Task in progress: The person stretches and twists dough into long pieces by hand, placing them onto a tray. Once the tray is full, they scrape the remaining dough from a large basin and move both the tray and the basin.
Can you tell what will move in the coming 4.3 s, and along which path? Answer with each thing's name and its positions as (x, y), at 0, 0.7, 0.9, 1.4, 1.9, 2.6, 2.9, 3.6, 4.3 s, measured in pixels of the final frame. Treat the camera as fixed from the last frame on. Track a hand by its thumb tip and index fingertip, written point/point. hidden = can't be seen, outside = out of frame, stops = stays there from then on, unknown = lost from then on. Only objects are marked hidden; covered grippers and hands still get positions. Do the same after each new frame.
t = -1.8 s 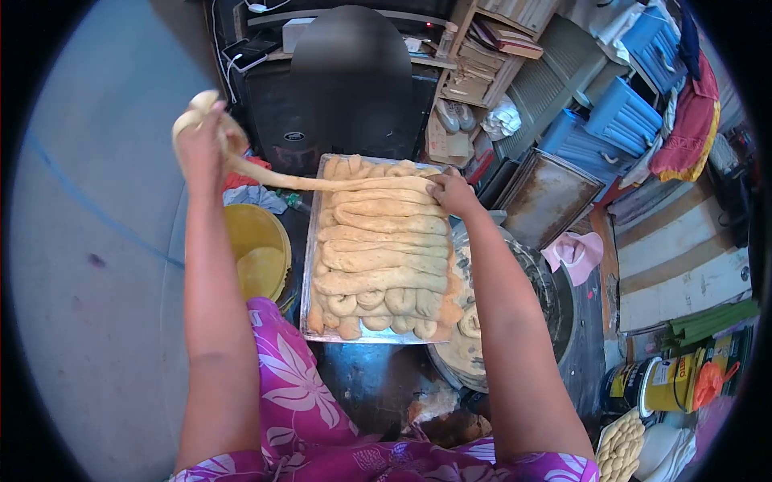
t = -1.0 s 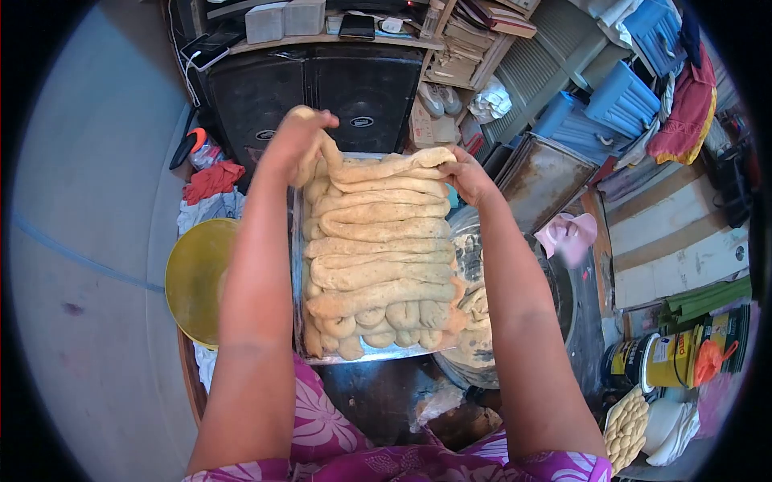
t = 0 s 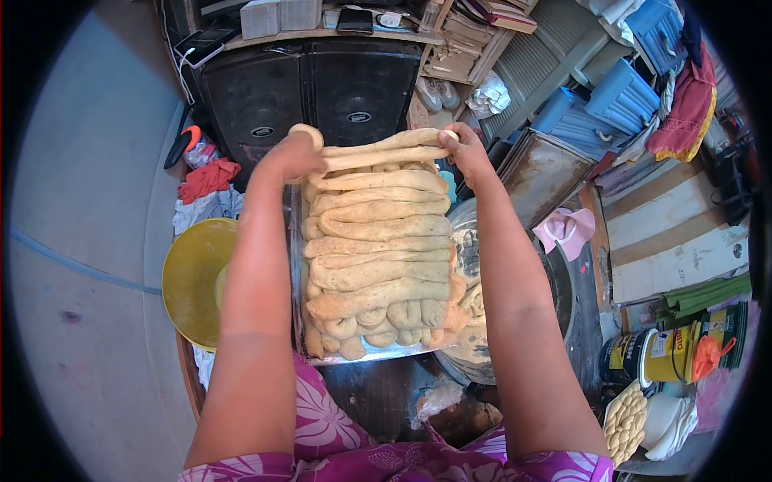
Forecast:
long dough rope: (376, 152) (440, 227) (449, 237) (431, 252) (436, 265) (429, 268) stops
long dough rope: (476, 301) (476, 301) (476, 301) (476, 301) (476, 301) (484, 299) (478, 299) (588, 300) (545, 315)
left hand: (324, 173)/(309, 159) (433, 316)/(432, 280) (446, 350)/(441, 331) (426, 96)/(427, 105) (441, 175)/(417, 153) (483, 380)/(483, 360) (470, 383)/(470, 368) (508, 333)/(503, 312) (558, 355)/(557, 332)
right hand: (439, 137)/(440, 132) (449, 194)/(444, 172) (432, 264)/(424, 244) (420, 348)/(432, 333) (420, 341)/(432, 325) (476, 313)/(478, 309) (470, 306)/(475, 299) (660, 316)/(651, 310) (567, 332)/(568, 317)

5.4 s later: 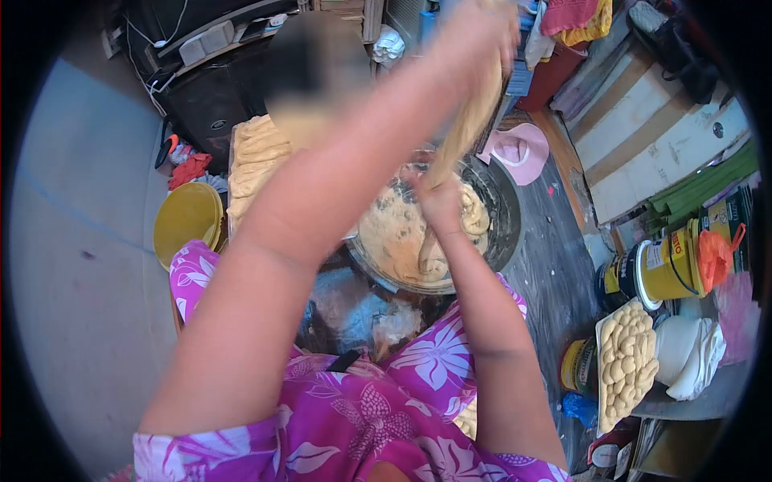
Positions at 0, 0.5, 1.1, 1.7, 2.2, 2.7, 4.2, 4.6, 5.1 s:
long dough rope: (464, 127) (410, 157) (257, 79) (243, 197) (245, 206) (237, 151) (272, 160) stops
long dough rope: (474, 213) (474, 213) (474, 213) (474, 213) (474, 213) (474, 213) (474, 213) (474, 213) (447, 187)
left hand: outside/(505, 9) (397, 196)/(400, 192) unknown
right hand: (422, 175)/(434, 162) (412, 166)/(413, 153) (396, 247)/(398, 239) (291, 129)/(279, 118) (256, 135)/(260, 121) (270, 206)/(279, 210) (261, 224)/(253, 205) (328, 190)/(338, 169) (434, 202)/(439, 194)

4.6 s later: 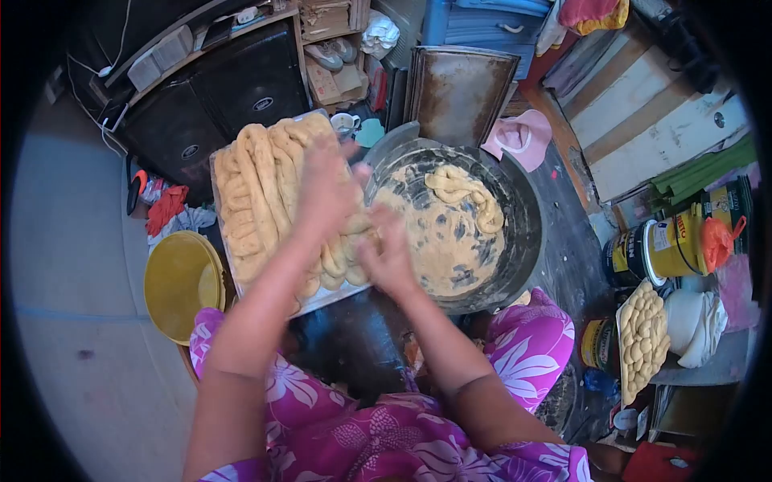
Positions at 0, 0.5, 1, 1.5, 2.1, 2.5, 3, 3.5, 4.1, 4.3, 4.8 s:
long dough rope: (464, 193) (461, 190) (461, 191) (524, 168) (427, 259) (425, 221) (278, 260) (266, 258) (247, 227) (286, 239) (234, 241)
left hand: (360, 170)/(350, 150) (435, 292)/(432, 281) (433, 300)/(430, 292) (536, 139)/(541, 150) (447, 231)/(444, 234) (467, 240)/(396, 162) (249, 412)/(232, 311) (286, 331)/(288, 284) (264, 253)/(253, 246) (241, 241)/(234, 224) (135, 242)/(115, 210)
right hand: (364, 241)/(372, 213) (449, 207)/(453, 197) (452, 207)/(454, 198) (543, 163)/(529, 164) (453, 236)/(456, 234) (435, 250)/(438, 235) (358, 180)/(352, 166) (244, 168)/(229, 163) (253, 237)/(245, 215) (340, 214)/(332, 195) (331, 198)/(323, 189)

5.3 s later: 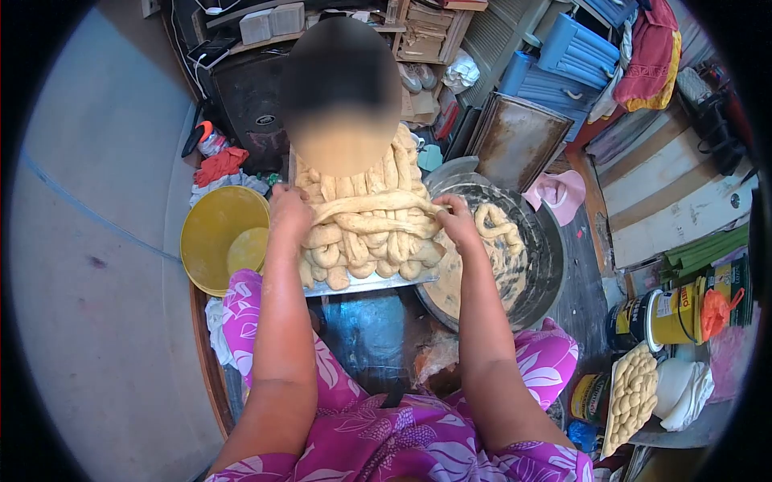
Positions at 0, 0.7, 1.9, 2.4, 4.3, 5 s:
long dough rope: (368, 207) (381, 217) stops
long dough rope: (499, 229) (499, 229) (537, 216) (563, 269) (560, 226) (542, 266)
left hand: (311, 207)/(305, 189) (387, 224)/(372, 189) (498, 286)/(502, 264) (470, 304)/(464, 290) (687, 111)/(675, 121) unknown
right hand: (432, 212)/(435, 197) (392, 227)/(391, 201) (546, 203)/(544, 204) (633, 240)/(630, 237) (495, 260)/(496, 254) unknown

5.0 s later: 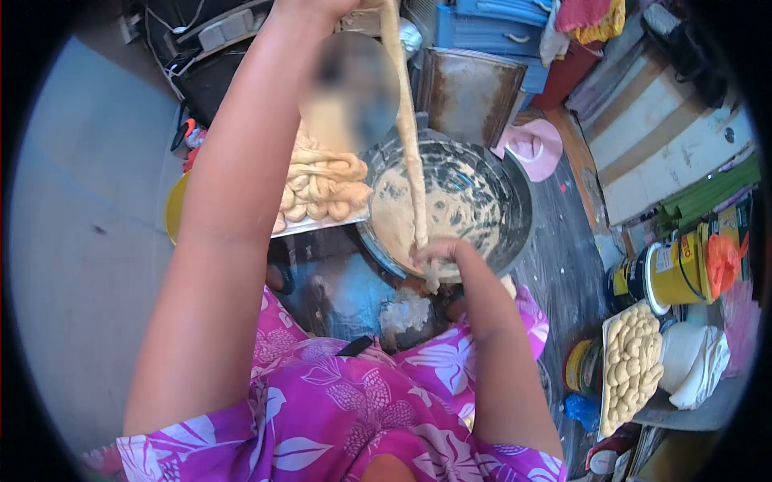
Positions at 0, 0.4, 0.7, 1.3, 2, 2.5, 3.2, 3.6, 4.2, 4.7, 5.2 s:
long dough rope: (427, 171) (414, 196) (370, 84) (214, 154) (260, 83) (295, 131) (283, 131) (272, 143) (281, 140) (304, 141) (304, 141)

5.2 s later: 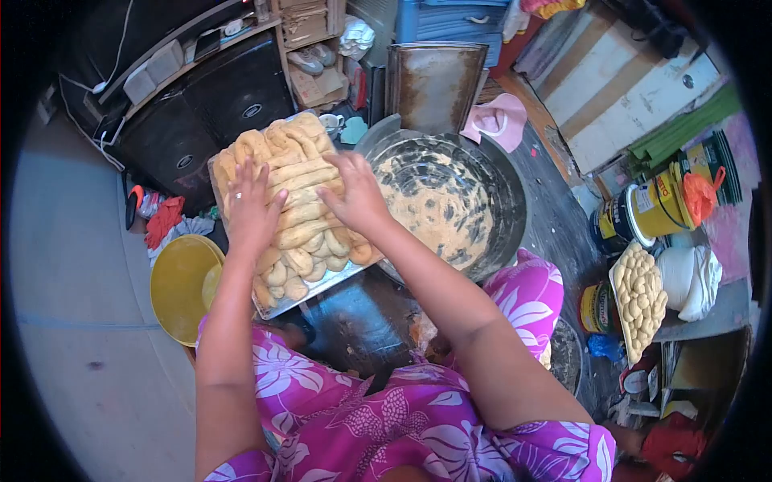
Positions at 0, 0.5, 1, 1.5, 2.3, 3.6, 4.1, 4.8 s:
large gray basin with broken rim: (438, 202) (438, 202) (438, 202) (480, 196) (593, 252) (615, 350) (616, 326) (579, 326)
left hand: (282, 194)/(264, 169) (405, 341)/(406, 315) (398, 271)/(379, 270) (492, 238)/(476, 228) (656, 288)/(657, 237) (636, 366)/(658, 331) (520, 288)/(525, 265) (483, 299)/(488, 278)
right hand: (322, 192)/(330, 154) (451, 274)/(464, 276) (506, 253)/(528, 264) (560, 216)/(560, 221) (611, 362)/(609, 349) (556, 417)/(550, 407) (662, 423)/(664, 406) (700, 360)/(692, 344)

